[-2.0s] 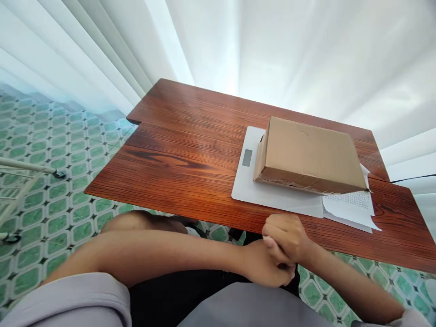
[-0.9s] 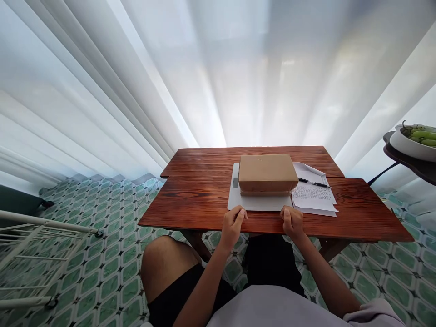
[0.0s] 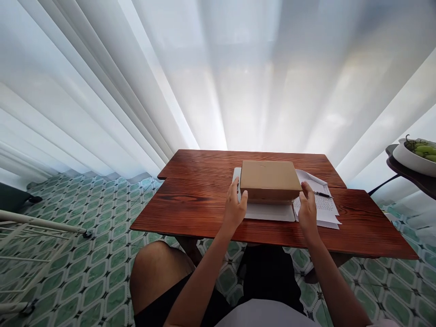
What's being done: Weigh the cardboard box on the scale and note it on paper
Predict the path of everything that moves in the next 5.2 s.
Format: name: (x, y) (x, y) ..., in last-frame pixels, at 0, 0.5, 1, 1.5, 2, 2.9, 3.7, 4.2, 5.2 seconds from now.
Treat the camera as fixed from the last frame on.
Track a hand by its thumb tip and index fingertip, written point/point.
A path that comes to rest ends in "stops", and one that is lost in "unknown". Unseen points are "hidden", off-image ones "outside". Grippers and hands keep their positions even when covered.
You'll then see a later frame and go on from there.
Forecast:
cardboard box: (270, 180) (270, 180) (270, 179) (261, 176) (232, 175) (207, 181) (208, 184) (195, 192) (195, 192)
left hand: (245, 190)/(239, 177) (250, 191)/(240, 176) (251, 190)/(242, 176) (239, 187)/(228, 172) (204, 188)/(194, 175) (167, 193)/(160, 184) (177, 195)/(163, 190) (188, 202)/(193, 194) (253, 238)/(244, 241)
right hand: (302, 192)/(304, 181) (298, 189)/(298, 179) (295, 189)/(298, 178) (286, 186)/(288, 174) (250, 183)/(255, 171) (214, 191)/(223, 178) (216, 198)/(220, 183) (230, 203)/(228, 203) (268, 228)/(271, 248)

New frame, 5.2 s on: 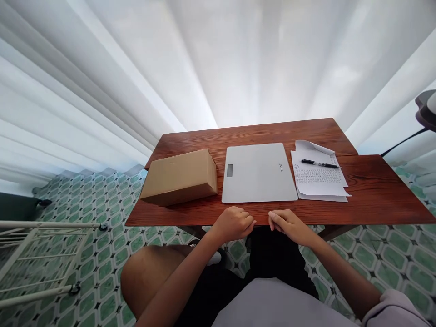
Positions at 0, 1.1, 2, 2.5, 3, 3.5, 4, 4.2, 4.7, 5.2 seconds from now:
black pen: (320, 163) (320, 163) (340, 153) (357, 181) (346, 180) (342, 176) stops
left hand: (254, 221)/(245, 226) (334, 227)/(338, 225) (329, 221)/(335, 214) (328, 222)/(332, 217) (328, 221)/(329, 217) stops
right hand: (268, 212)/(273, 231) (330, 168)/(331, 159) (347, 163)/(352, 162) (344, 165)/(348, 166) (316, 175)/(325, 181) stops

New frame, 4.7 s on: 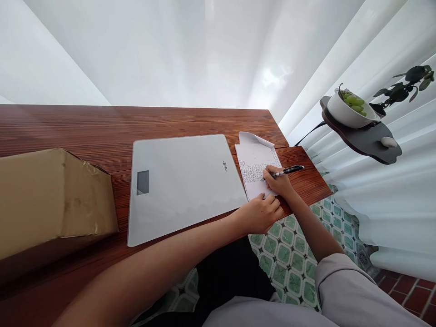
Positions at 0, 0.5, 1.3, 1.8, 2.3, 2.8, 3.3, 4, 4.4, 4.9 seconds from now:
black pen: (285, 171) (286, 172) (285, 171) (286, 172) (299, 171) (271, 167) (265, 161) stops
left hand: (275, 219)/(274, 212) (275, 219)/(274, 213) (275, 219)/(274, 213) (275, 218)/(274, 213) (274, 219)/(274, 213) (273, 217)/(274, 213) (272, 217)/(274, 211) (275, 216)/(274, 212) (254, 230)/(259, 224) (198, 242)/(188, 255)
right hand: (263, 170)/(268, 179) (264, 170)/(268, 179) (264, 170)/(268, 180) (264, 170)/(268, 179) (280, 160)/(280, 169) (276, 162)/(278, 158) (276, 164)/(275, 158) (275, 163)/(273, 159) (276, 161)/(276, 161) (276, 162)/(276, 164)

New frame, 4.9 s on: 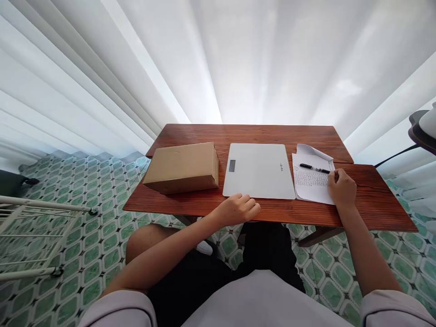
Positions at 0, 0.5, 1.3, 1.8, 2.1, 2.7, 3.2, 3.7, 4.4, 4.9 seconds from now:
cardboard box: (183, 167) (183, 167) (183, 167) (183, 167) (187, 167) (188, 167) (187, 165) (216, 151) (265, 148) (268, 153)
left hand: (255, 206)/(249, 210) (246, 206)/(239, 210) (186, 176)/(188, 173) (156, 167)/(146, 150) (159, 170)/(144, 156) (159, 171)/(151, 162) (155, 170)/(146, 159) (185, 155)/(172, 141) (238, 150)/(231, 137) (242, 153)/(237, 143)
right hand: (332, 174)/(331, 176) (329, 174)/(332, 179) (285, 163)/(290, 159) (214, 167)/(230, 146) (204, 172)/(220, 154) (204, 170)/(212, 156) (209, 170)/(216, 155) (246, 159)/(247, 143) (300, 155)/(292, 145) (303, 159)/(293, 150)

